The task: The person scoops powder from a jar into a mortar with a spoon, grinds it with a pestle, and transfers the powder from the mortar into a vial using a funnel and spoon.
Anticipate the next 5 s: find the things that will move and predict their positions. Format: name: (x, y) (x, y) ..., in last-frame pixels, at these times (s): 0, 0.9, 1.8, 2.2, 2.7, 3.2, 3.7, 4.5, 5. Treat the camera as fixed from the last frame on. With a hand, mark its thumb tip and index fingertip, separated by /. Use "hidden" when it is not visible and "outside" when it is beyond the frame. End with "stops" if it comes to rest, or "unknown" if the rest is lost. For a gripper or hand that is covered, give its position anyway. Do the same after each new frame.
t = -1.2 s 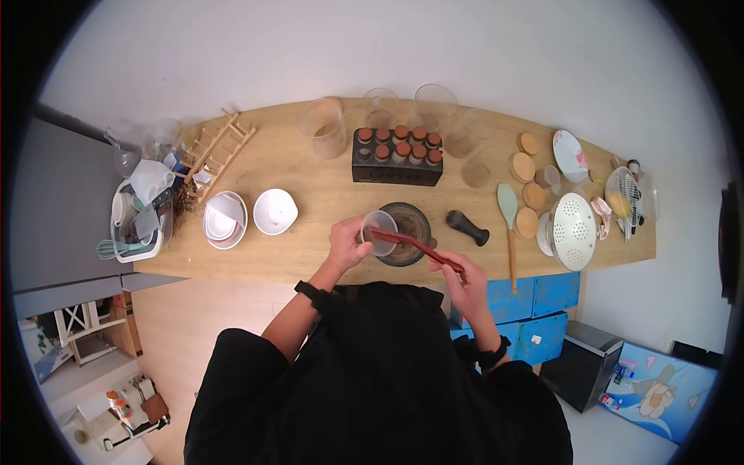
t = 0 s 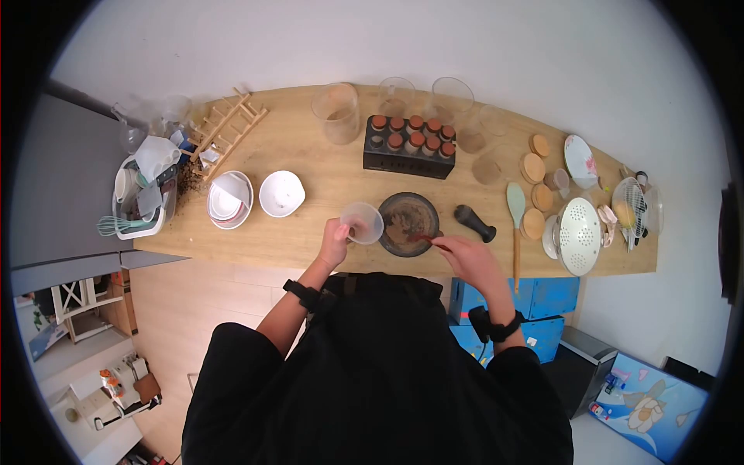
translucent plastic funnel: (362, 223) (360, 227) (367, 234) (366, 233) (367, 230) (382, 228) (383, 232) (358, 223) (360, 226)
long red spoon: (431, 241) (426, 230) (426, 233) (420, 231) (421, 231) (421, 242) (429, 248) (420, 235) (420, 235)
left hand: (346, 223)/(363, 227) (344, 225)/(362, 231) (367, 237)/(358, 236) (365, 236)/(356, 238) (367, 234)/(357, 234) (376, 235)/(377, 222) (366, 237)/(388, 237) (341, 224)/(360, 228) (345, 225)/(360, 230)
right hand: (441, 250)/(438, 240) (442, 239)/(436, 231) (442, 233)/(440, 233) (449, 235)/(442, 234) (450, 237)/(443, 236) (456, 256)/(451, 248) (457, 274)/(458, 261) (427, 246)/(427, 236) (427, 247)/(427, 237)

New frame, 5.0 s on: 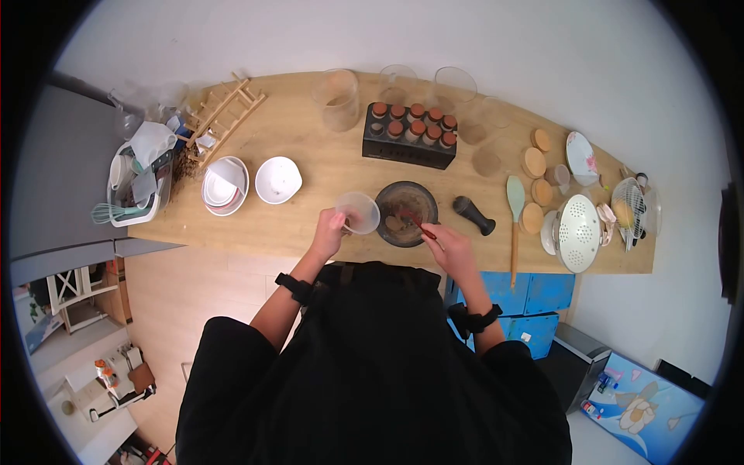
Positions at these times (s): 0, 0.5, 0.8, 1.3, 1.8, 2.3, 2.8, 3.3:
translucent plastic funnel: (357, 214) (363, 224) (364, 227) (368, 227) (369, 224) (360, 216) (369, 216) (358, 204)
long red spoon: (418, 224) (412, 223) (411, 219) (411, 209) (418, 208) (419, 211) (424, 213) (439, 220)
left hand: (341, 212)/(358, 218) (367, 228)/(350, 229) (370, 232)/(351, 233) (377, 232)/(356, 234) (376, 224)/(355, 232) (362, 217)/(350, 223) (366, 221)/(367, 209) (326, 194)/(366, 214)
right hand: (426, 237)/(426, 226) (414, 228)/(419, 221) (413, 218)/(416, 215) (424, 192)/(423, 195) (438, 190)/(432, 196) (451, 199)/(443, 205) (470, 218)/(461, 213) (462, 230)/(462, 221)

